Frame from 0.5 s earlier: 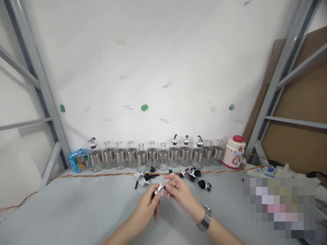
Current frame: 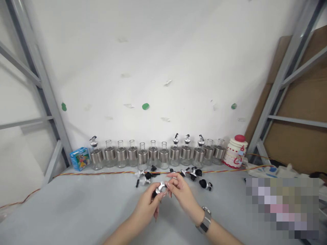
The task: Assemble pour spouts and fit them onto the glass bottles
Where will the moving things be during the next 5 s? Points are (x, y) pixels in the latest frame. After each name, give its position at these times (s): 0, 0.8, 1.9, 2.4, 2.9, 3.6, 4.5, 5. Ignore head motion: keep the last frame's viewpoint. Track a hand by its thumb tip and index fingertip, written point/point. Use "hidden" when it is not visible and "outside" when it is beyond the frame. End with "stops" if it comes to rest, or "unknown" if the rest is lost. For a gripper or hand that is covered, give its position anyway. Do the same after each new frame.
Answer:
silver and black pour spout: (160, 188) (146, 178) (156, 192) (146, 182) (148, 182) (155, 190) stops
small black spout lever cap: (166, 186) (150, 192) hidden (148, 193) (155, 191) (161, 189) stops
left hand: (164, 191)/(164, 188) (151, 176)/(148, 185) (153, 182)/(160, 197) (149, 172)/(147, 183) (147, 173)/(149, 176) (160, 193)/(163, 189) (160, 193)/(163, 187) (158, 191)/(162, 189)
right hand: (167, 182)/(168, 178) (170, 177)/(170, 177) (158, 183)/(161, 177) (157, 186)/(156, 184) (158, 191)/(158, 192) (165, 187)/(169, 182) (166, 185)/(173, 182) (167, 183)/(173, 182)

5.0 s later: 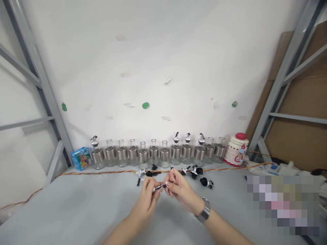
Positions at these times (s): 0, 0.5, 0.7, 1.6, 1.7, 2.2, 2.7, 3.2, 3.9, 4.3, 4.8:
left hand: (159, 190)/(163, 187) (158, 185)/(161, 191) (158, 185)/(160, 192) (158, 188)/(161, 193) (158, 188)/(161, 193) (158, 187)/(161, 194) (159, 188)/(162, 193) (161, 192)/(164, 189) stops

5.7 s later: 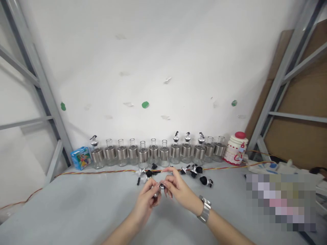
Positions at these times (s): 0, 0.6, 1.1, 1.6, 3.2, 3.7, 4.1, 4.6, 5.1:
silver and black pour spout: (157, 190) (156, 193) (162, 184) hidden (170, 180) stops
black spout stopper: (154, 166) (154, 166) (154, 166) (154, 166) (154, 166) (154, 166) (154, 166) (157, 174) (161, 183)
left hand: (159, 184)/(157, 191) (158, 181)/(159, 187) (157, 180)/(156, 173) (146, 183)/(148, 172) (142, 171)/(141, 171) (142, 172)/(141, 171) (135, 173)/(136, 169) (137, 172)/(138, 165) (140, 175)/(145, 169)
right hand: (164, 180)/(163, 174) (163, 186)/(158, 178) (165, 176)/(163, 179) (167, 173)/(161, 170) unknown

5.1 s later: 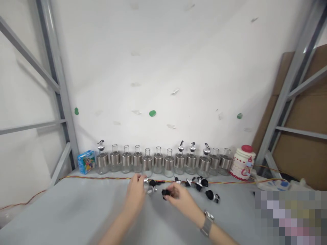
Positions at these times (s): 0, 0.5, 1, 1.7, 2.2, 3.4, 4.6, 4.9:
black spout stopper: (166, 193) (171, 199) (170, 196) (170, 191) (164, 202) (165, 198) (169, 208) (168, 204)
silver spout top: (151, 191) (150, 190) (153, 186) (156, 188) (164, 189) (163, 191) (169, 203) (167, 197)
left hand: (144, 184)/(148, 177) (151, 194)/(146, 178) (155, 189)/(155, 180) (158, 184)/(158, 181) (163, 190)/(165, 186) (169, 203)/(164, 198) (172, 210)/(167, 211) (171, 205)/(166, 207)
right hand: (166, 194)/(167, 190) (172, 205)/(166, 197) (168, 200)/(166, 190) (168, 196)/(169, 186) (161, 208)/(167, 193) (166, 209)/(164, 189) (169, 218)/(177, 215) (169, 212)/(170, 207)

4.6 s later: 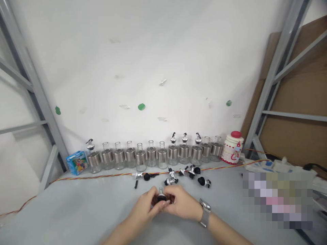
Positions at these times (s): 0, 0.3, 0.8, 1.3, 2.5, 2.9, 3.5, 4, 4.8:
black spout stopper: (162, 199) (160, 195) (161, 200) (164, 203) (164, 188) (163, 197) (162, 196) (161, 190) (158, 206)
silver spout top: (161, 195) (159, 189) (160, 191) (163, 198) (162, 185) (161, 191) (159, 190) (157, 188) (156, 202)
left hand: (165, 201)/(160, 202) (163, 196)/(159, 198) (160, 192)/(159, 199) (163, 196)/(160, 204) (155, 187)/(157, 197) (160, 192)/(157, 203) (161, 188)/(161, 193) (157, 184)/(161, 186) (156, 192)/(158, 195)
right hand: (162, 209)/(170, 205) (162, 203)/(163, 198) (159, 207)/(163, 200) (162, 210)/(169, 206) (161, 196)/(169, 198) (160, 205)/(164, 203) (162, 200)/(157, 187) (159, 197)/(159, 197) (156, 208)/(159, 216)

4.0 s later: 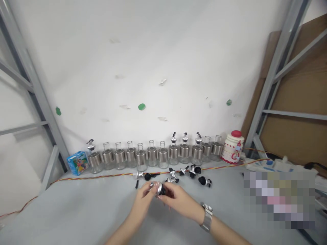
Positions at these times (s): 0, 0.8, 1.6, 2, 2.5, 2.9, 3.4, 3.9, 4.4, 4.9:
black spout stopper: (162, 190) (159, 205) (156, 192) (158, 196) (157, 190) (157, 192) (155, 192) (157, 186) (160, 193) (157, 191)
silver spout top: (158, 188) (157, 201) (154, 188) (157, 193) (154, 188) (155, 189) (154, 189) (153, 183) hidden hidden
left hand: (158, 184)/(162, 186) (157, 192)/(159, 195) (153, 182)/(157, 181) (157, 185)/(161, 187) (154, 182)/(156, 181) (154, 181)/(159, 182) (154, 181)/(157, 184) (160, 190)/(160, 194) (159, 187)/(161, 205) (162, 189)/(162, 202)
right hand: (160, 196)/(160, 196) (157, 208)/(160, 216) (155, 198)/(156, 201) (159, 198)/(160, 208) (157, 196)/(157, 197) (159, 194)/(157, 201) (156, 194)/(159, 208) (165, 180)/(162, 195) (162, 184)/(160, 197) (160, 187)/(159, 197)

